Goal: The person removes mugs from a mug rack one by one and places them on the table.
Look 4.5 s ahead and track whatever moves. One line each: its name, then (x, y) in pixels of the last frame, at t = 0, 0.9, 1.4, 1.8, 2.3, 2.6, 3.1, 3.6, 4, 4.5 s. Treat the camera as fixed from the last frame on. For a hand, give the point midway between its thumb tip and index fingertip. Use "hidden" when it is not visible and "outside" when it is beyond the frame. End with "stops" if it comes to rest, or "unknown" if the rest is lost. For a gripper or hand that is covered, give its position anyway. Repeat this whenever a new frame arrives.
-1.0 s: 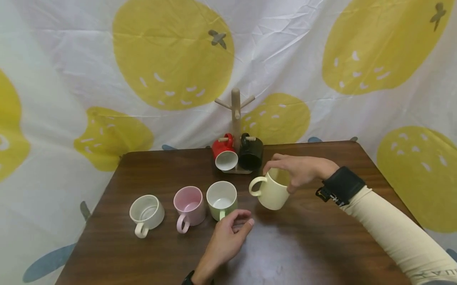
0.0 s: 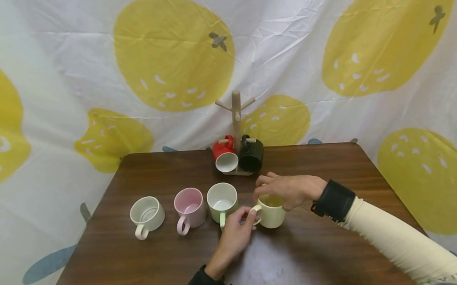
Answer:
pale yellow mug: (271, 211) (269, 208) (260, 197) (261, 196) (258, 197) stops
left hand: (252, 207) (256, 212) (255, 209) (256, 208) (256, 210) (257, 211) (259, 213) (253, 216) (247, 220) (242, 223)
right hand: (266, 197) (261, 197) (261, 187) (263, 184) (263, 182) (263, 182) (262, 182) (261, 180) (260, 173) (254, 169)

